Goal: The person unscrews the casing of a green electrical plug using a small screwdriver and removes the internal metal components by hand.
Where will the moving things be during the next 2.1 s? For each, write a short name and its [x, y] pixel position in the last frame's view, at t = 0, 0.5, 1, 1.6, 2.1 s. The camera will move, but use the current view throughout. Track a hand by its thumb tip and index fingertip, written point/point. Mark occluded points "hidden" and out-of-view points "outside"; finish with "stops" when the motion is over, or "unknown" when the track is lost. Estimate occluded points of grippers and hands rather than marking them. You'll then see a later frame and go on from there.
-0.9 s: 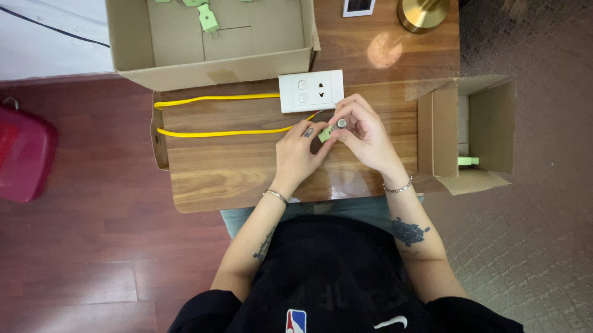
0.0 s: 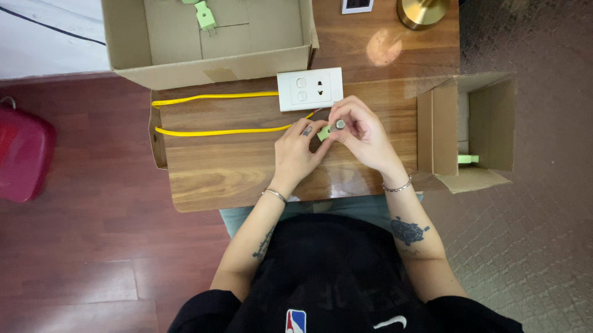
small clear-handled screwdriver: [338, 125] [338, 122] [333, 124] [339, 116] [389, 109]
right hand: [326, 133]/[330, 122] [334, 133]/[326, 111] [326, 131]/[326, 118] [334, 121]/[334, 110] [393, 105]/[403, 96]

